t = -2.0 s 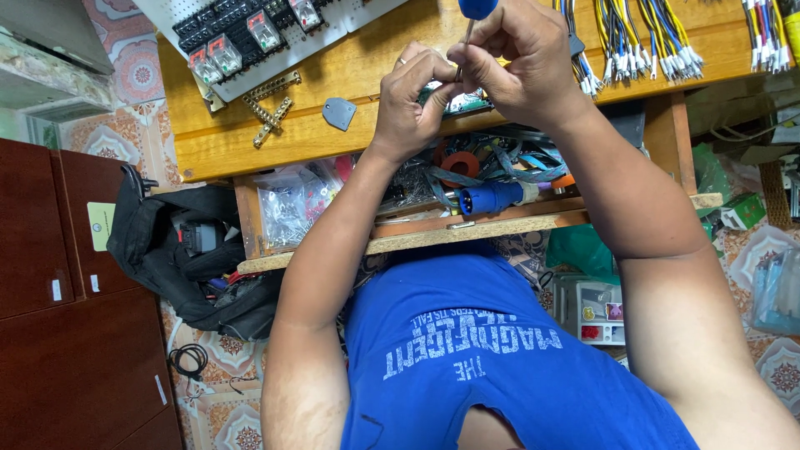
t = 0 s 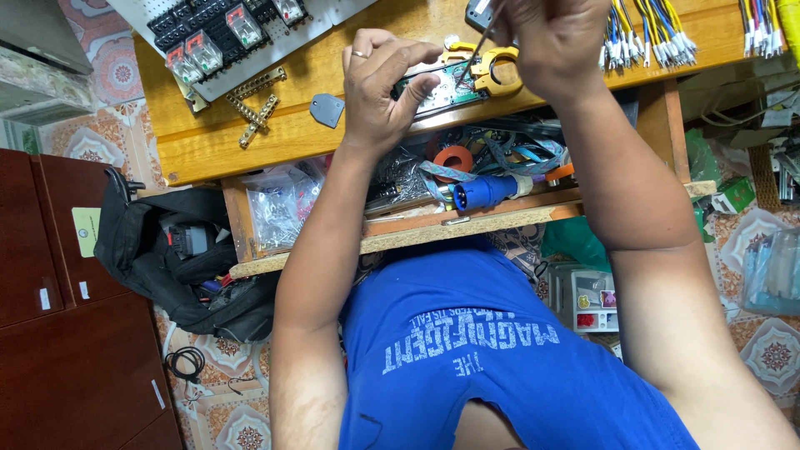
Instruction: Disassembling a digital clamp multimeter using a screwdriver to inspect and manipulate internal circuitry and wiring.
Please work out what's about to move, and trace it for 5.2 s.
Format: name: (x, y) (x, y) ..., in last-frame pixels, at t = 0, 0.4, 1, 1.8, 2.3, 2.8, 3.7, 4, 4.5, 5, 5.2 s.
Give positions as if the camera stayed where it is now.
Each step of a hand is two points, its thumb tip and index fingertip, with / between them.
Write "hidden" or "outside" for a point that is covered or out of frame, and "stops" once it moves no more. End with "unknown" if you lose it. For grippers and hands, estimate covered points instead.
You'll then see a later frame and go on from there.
clamp multimeter with yellow jaws and exposed green circuit board: (452, 85) (454, 81) (455, 65) (431, 42) (424, 52) (422, 47) (458, 54) (484, 80) (490, 99) (492, 105) (489, 106)
screwdriver with blue and black handle: (490, 30) (513, 24) (545, 15) outside outside outside outside (556, 91) stops
left hand: (440, 83)/(440, 51) (446, 121)/(431, 53) (447, 93)/(417, 39) (432, 76)/(380, 35) (427, 86)/(376, 37) (428, 84)/(380, 40) (453, 114)/(417, 43) (471, 167)/(459, 58) (483, 195)/(461, 74) (483, 206)/(462, 82) (480, 203)/(459, 81)

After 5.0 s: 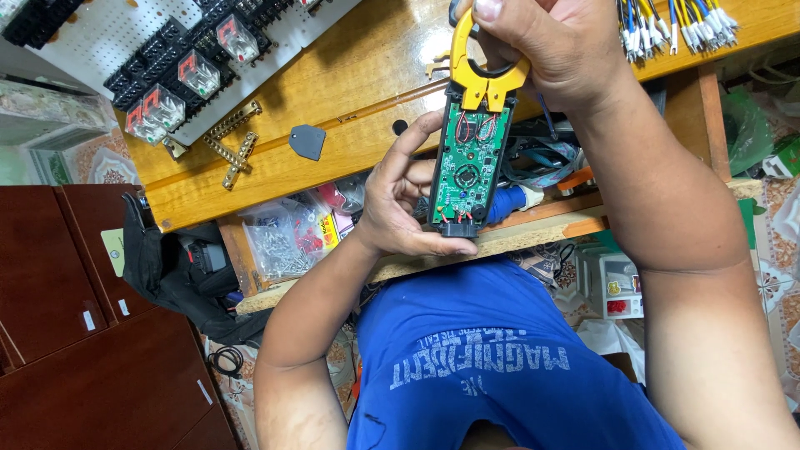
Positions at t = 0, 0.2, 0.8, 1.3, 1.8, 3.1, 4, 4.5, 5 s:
clamp multimeter with yellow jaws and exposed green circuit board: (474, 140) (471, 140) (466, 134) (464, 132) (462, 129) (454, 130) (442, 112) (416, 106) (333, 91)
screwdriver with blue and black handle: (546, 115) (545, 115) (543, 115) (542, 116) (541, 115) (533, 116) outside (512, 143) (441, 18)
left hand: (472, 253)/(438, 114) (468, 250)/(436, 112) (457, 243)/(431, 107) (454, 241)/(429, 107) (448, 239)/(425, 105) (457, 245)/(422, 108) (390, 179)/(416, 86) (378, 131)/(393, 67) (344, 148)/(339, 64)
right hand: (485, 8)/(474, 19) (485, 6)/(488, 15) (481, 1)/(506, 25) (479, 1)/(499, 21) outside/(498, 19) (473, 2)/(468, 16) outside (461, 6)/outside (413, 87)/(430, 89)

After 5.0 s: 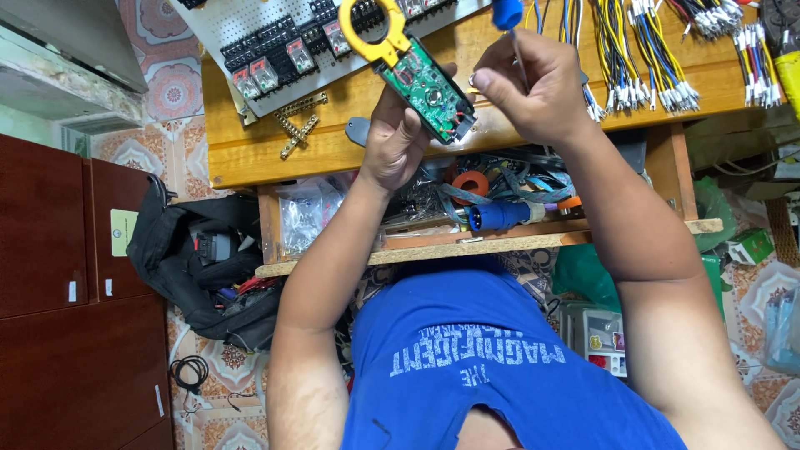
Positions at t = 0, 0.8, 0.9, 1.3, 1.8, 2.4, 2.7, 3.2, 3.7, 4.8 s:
clamp multimeter with yellow jaws and exposed green circuit board: (412, 72) (415, 65) (411, 67) (414, 69) (423, 77) (433, 62) (438, 58) (439, 50) (420, 65) (434, 86)
screwdriver with blue and black handle: (510, 22) (452, 57) (455, 59) (479, 51) (537, 16) hidden hidden hidden outside outside
left hand: (413, 114)/(418, 58) (438, 113)/(413, 52) (441, 114)/(414, 49) (446, 120)/(421, 44) (441, 129)/(434, 48) (422, 104)/(449, 75) (411, 93)/(445, 72) (411, 90)/(441, 78) (409, 98)/(416, 85) (379, 95)/(401, 91)
right hand: (475, 75)/(485, 82) (455, 121)/(462, 107) (453, 124)/(464, 106) (455, 125)/(472, 107) (498, 80)/(501, 87) outside/(605, 36) outside/(636, 1) (661, 4)/(669, 3) (546, 3)/outside (462, 37)/(471, 18)

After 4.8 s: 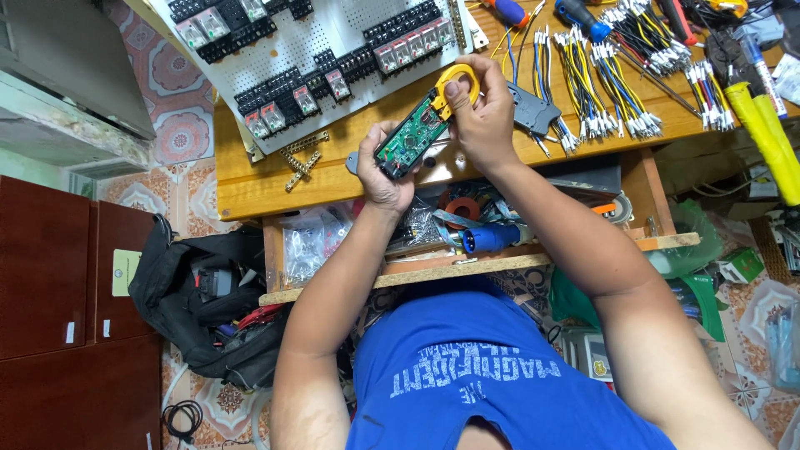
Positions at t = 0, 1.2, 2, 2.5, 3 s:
left hand: (376, 132)/(396, 129) (369, 129)/(386, 131) (357, 122)/(379, 118) (365, 125)/(384, 129) (374, 126)/(388, 134)
right hand: (447, 81)/(454, 66) (445, 86)/(450, 74) (432, 103)/(453, 70) (414, 130)/(431, 79) (416, 135)/(435, 80)

